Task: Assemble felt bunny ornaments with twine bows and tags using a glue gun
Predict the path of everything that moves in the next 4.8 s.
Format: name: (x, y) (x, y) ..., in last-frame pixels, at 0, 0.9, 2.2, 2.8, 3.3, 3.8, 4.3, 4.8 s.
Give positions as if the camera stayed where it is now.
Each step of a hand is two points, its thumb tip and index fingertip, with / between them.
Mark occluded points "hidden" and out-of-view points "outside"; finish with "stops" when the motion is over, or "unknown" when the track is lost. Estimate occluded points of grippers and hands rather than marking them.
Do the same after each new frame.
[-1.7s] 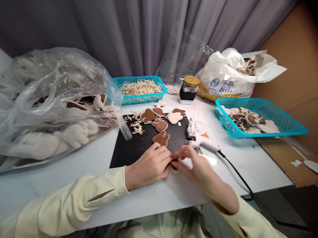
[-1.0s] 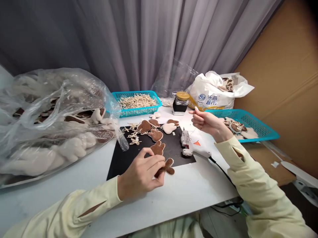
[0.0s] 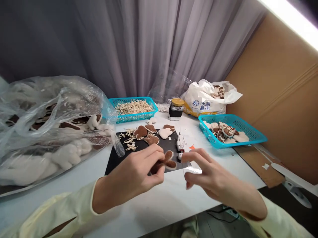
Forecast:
brown and white felt bunny: (164, 163) (186, 185) (185, 167) (185, 171) (182, 174) (183, 153) (182, 167) (180, 157)
left hand: (162, 162)/(168, 165) (191, 188)/(194, 194) (187, 170)/(188, 169) (189, 175)/(191, 175) (185, 178)/(190, 182) (184, 156)/(187, 157) (183, 167)/(185, 169) (180, 155)/(181, 157)
right hand: (197, 171)/(189, 187) (205, 176)/(205, 198) (206, 153)/(204, 170) (190, 158)/(187, 166) (211, 151)/(214, 171) (191, 177)/(195, 190) (189, 170)/(190, 180) (192, 166)/(192, 179)

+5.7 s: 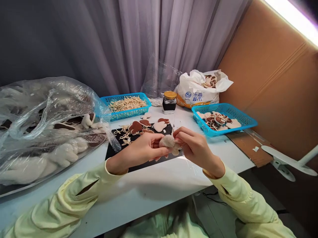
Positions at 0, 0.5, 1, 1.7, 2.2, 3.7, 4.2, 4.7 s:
brown and white felt bunny: (169, 143) (171, 144) (165, 158) (166, 153) (151, 136) (153, 124) (157, 134) (181, 158)
left hand: (172, 150)/(170, 152) (174, 150)/(171, 148) (175, 150)/(175, 151) (171, 157)/(169, 162) (154, 139)/(154, 142) (151, 131)/(158, 126) (161, 135)/(162, 136) (184, 152)/(182, 156)
right hand: (181, 140)/(180, 148) (182, 140)/(180, 150) (177, 154)/(173, 163) (172, 147)/(171, 155) (157, 129)/(158, 130) unknown

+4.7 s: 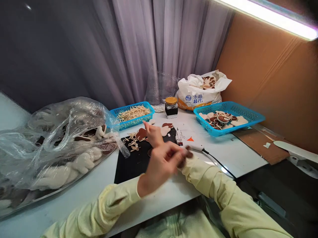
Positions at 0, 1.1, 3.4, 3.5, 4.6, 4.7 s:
brown and white felt bunny: (183, 157) (159, 165) (147, 144) stops
brown and white felt bunny: (150, 153) (150, 153) (158, 149) (159, 151) (162, 166) (163, 165)
left hand: (185, 152)/(184, 156) (157, 167)/(161, 161) (159, 156)/(161, 152) (157, 158)/(162, 154) (161, 174)/(165, 175) (161, 172)/(164, 173)
right hand: (140, 126)/(140, 132) (161, 166)/(158, 157) unknown

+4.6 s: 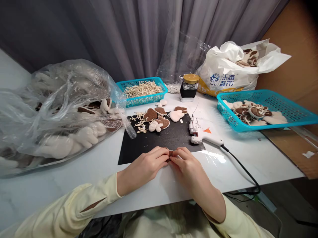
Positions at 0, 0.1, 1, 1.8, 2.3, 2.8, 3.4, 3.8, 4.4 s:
brown and white felt bunny: (170, 155) (171, 154) (169, 153) (169, 152) (161, 143) (161, 151) (162, 149) (188, 155) (193, 187)
left hand: (168, 162)/(172, 163) (167, 161)/(171, 162) (167, 157)/(169, 154) (167, 154)/(168, 155) (160, 140)/(165, 140) (160, 149)/(166, 148) (164, 149)/(164, 149) (187, 158)/(192, 161) (188, 185)/(199, 196)
right hand: (172, 158)/(167, 164) (173, 158)/(167, 164) (175, 157)/(170, 156) (202, 110)/(204, 107) (196, 91)/(194, 93) (196, 46)/(193, 52) (193, 147)/(190, 161) (186, 218)/(190, 221) (204, 154)/(218, 183)

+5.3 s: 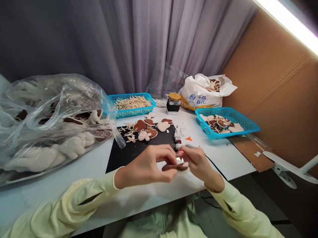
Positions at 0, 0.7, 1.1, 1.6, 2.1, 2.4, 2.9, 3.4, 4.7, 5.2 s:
brown and white felt bunny: (175, 167) (172, 168) (177, 171) (174, 166) (173, 165) (171, 155) (176, 169) (164, 158) (165, 142) (160, 148)
left hand: (175, 170)/(176, 171) (175, 169)/(174, 169) (174, 175)/(181, 171) (177, 162)/(178, 166) (176, 173)/(174, 170) (172, 153)/(175, 157) (176, 174)/(175, 174) (159, 160)/(163, 163) (162, 148)/(166, 149) (159, 147)/(162, 151)
right hand: (183, 155)/(182, 166) (180, 166)/(180, 175) (189, 167)/(184, 173) (181, 174)/(182, 180) (180, 152)/(179, 163) (189, 168)/(188, 181) (181, 150)/(170, 143) (167, 143)/(163, 131) (159, 123)/(159, 127) unknown

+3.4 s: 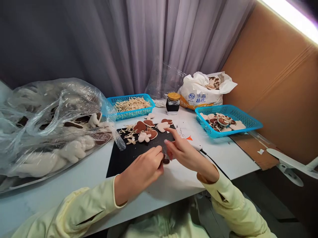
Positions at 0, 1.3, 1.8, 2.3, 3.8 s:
brown and white felt bunny: (164, 159) (164, 143) (159, 150) (161, 148) (164, 152)
left hand: (159, 162)/(163, 165) (161, 150)/(165, 150) (158, 148)/(161, 153) (163, 146)/(165, 150) (165, 144)/(164, 148)
right hand: (167, 144)/(162, 132) (157, 125)/(158, 128) unknown

